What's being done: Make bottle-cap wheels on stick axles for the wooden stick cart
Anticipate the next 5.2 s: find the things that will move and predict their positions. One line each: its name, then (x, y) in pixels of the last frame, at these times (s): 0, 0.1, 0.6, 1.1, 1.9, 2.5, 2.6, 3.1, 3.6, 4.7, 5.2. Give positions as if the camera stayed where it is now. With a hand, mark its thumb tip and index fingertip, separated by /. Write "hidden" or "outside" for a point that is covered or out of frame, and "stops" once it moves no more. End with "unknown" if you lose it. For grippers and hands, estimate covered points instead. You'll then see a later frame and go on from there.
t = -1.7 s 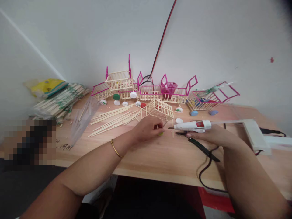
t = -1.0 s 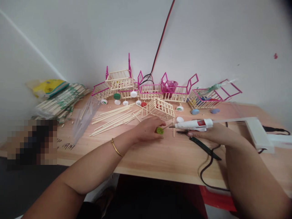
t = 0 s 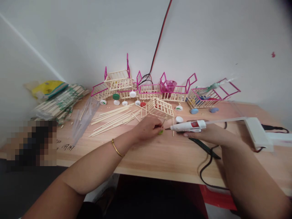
white hot glue gun: (189, 127) (187, 127) (181, 129) (179, 130) (179, 131) (179, 131) (179, 131) (179, 131) (179, 132) hidden (188, 124)
right hand: (184, 134)/(181, 131) (183, 134)/(179, 132) (178, 136)/(178, 134) (177, 135)/(181, 136) (177, 134)/(183, 136) stops

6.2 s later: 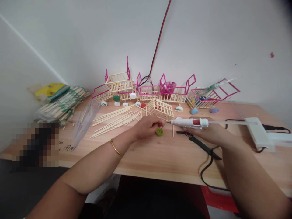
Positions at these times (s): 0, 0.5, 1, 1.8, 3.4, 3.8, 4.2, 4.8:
white hot glue gun: (191, 123) (192, 122) (195, 121) (196, 120) hidden (198, 118) (208, 110) (209, 113)
lime green bottle cap: (159, 132) (159, 132) (159, 132) (159, 132) (159, 132) (159, 131) (161, 128) (162, 125)
short wooden axle stick: (163, 125) (163, 125) (163, 125) (163, 125) (163, 125) (164, 124) (168, 127) (176, 125)
left hand: (157, 126)/(161, 129) (155, 119)/(161, 119) (156, 119)/(162, 117) (158, 117)/(162, 115) (166, 142)/(168, 122) (161, 136)/(161, 129) (162, 131)/(165, 127) (161, 129)/(167, 122)

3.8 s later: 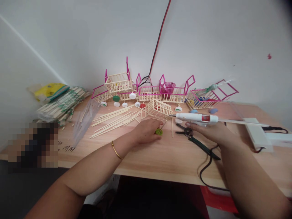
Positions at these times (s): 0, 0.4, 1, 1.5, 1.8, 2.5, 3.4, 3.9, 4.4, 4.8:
white hot glue gun: (198, 118) (207, 110) (208, 113) (208, 114) (205, 116) (193, 118) (197, 117) (197, 117) (199, 116) (199, 116)
lime green bottle cap: (159, 131) (161, 129) (161, 125) (163, 126) (163, 128) (162, 130) (163, 134) stops
short wooden axle stick: (163, 125) (168, 127) (175, 125) (178, 126) (177, 127) (171, 127) (165, 126) stops
left hand: (160, 137)/(161, 130) (162, 131)/(164, 127) (160, 129)/(166, 122) (164, 129)/(167, 125) (164, 133)/(167, 128) (168, 134)/(169, 130) (164, 131)/(163, 133) stops
right hand: (186, 124)/(188, 122) (186, 121)/(188, 118) (187, 125)/(190, 120) (185, 128)/(189, 123) (182, 127)/(186, 124) (175, 129)/(177, 125) (179, 126)/(180, 123) (179, 125)/(181, 123) (182, 124)/(183, 121) (181, 124)/(182, 121)

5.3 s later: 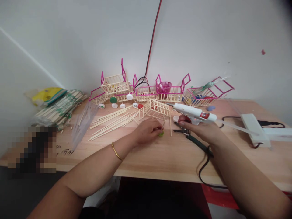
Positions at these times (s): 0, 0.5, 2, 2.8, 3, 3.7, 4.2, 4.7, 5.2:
left hand: (162, 131)/(162, 133) (163, 132)/(162, 132) (162, 138)/(161, 130) (162, 138)/(164, 125) (163, 140)/(164, 125) (164, 129)/(163, 131) (163, 130)/(162, 130) (159, 134)/(165, 127) (162, 137)/(164, 126)

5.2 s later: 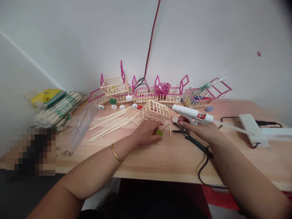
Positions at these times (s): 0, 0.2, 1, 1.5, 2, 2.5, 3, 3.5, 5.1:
left hand: (162, 138)/(163, 126) (165, 140)/(165, 127) (163, 130)/(164, 131) (160, 130)/(161, 131) (160, 131)/(161, 132) (158, 130)/(162, 130) (158, 135)/(163, 128) (160, 136)/(161, 133) (159, 131)/(159, 132)

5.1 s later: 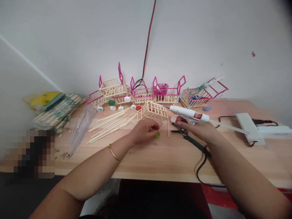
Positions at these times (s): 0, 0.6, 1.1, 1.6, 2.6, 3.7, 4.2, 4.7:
left hand: (158, 131)/(158, 132) (158, 131)/(158, 132) (158, 131)/(157, 132) (156, 130)/(158, 127) (161, 138)/(157, 133) (161, 141)/(157, 133) (161, 132)/(160, 131) (161, 130)/(159, 132)

